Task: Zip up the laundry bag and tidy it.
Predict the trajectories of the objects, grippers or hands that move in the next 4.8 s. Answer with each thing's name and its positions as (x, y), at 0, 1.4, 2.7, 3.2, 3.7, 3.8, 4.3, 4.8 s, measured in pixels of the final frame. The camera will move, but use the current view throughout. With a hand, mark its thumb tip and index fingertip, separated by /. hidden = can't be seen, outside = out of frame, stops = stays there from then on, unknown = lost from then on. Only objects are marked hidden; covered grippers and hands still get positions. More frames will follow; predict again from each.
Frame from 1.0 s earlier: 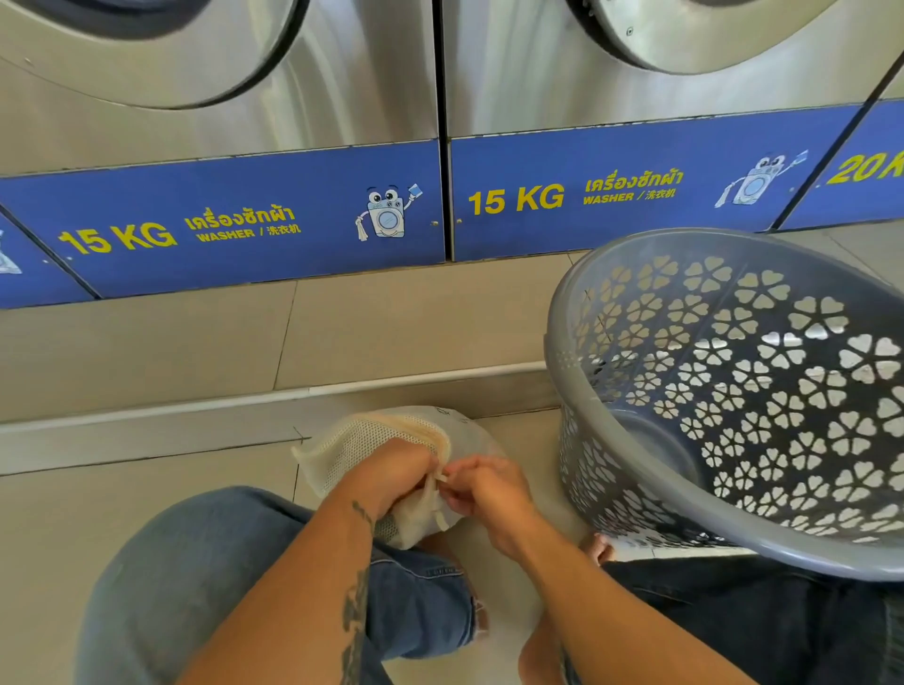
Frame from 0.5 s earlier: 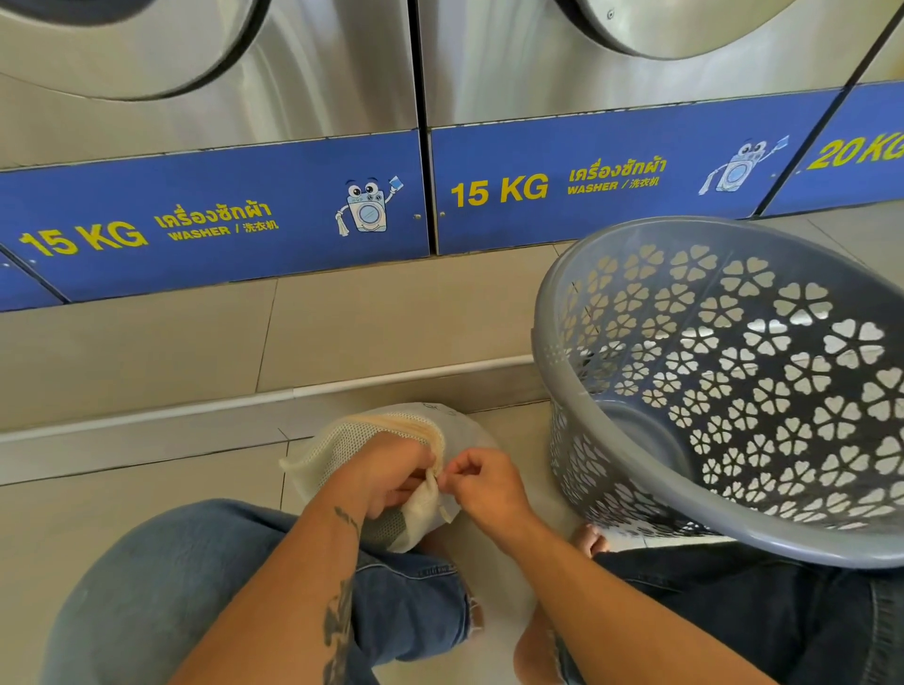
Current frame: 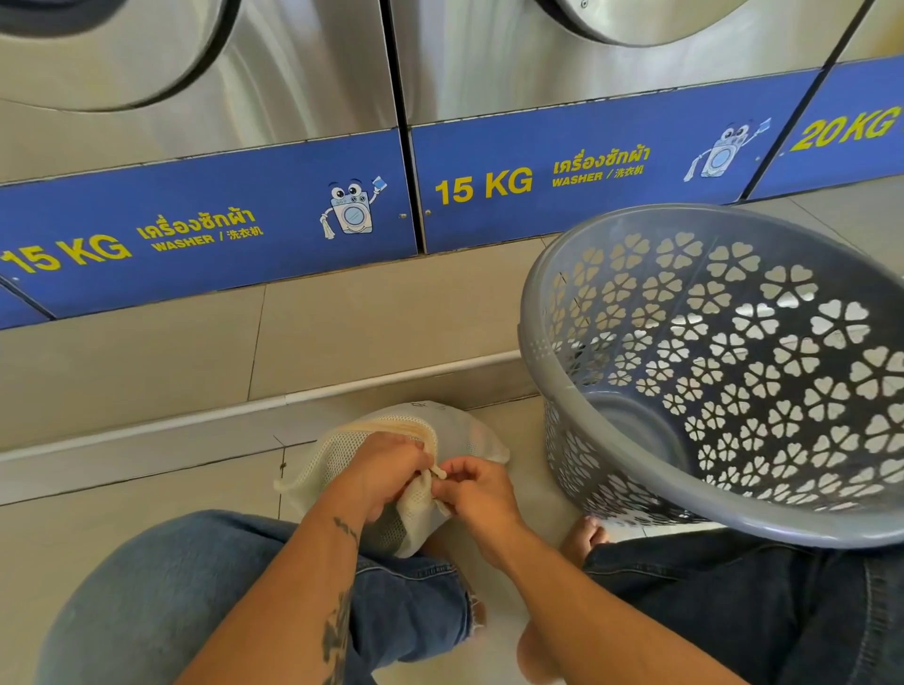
white mesh laundry bag: (395, 452) (398, 453) (405, 456) (401, 447) (418, 481) (422, 485) (367, 406) (307, 245)
left hand: (433, 468)/(433, 466) (432, 469)/(436, 471) (412, 448)/(418, 448) (412, 396)/(418, 401) (374, 427)/(320, 437) (385, 450)/(334, 444) (264, 396)/(270, 351) (180, 239)/(177, 194)
right hand: (430, 489)/(433, 477) (441, 492)/(440, 486) (437, 507)/(443, 482) (461, 484)/(459, 459) (448, 432)/(484, 442) (447, 440)/(477, 461) (383, 390)/(448, 334) (352, 196)/(392, 111)

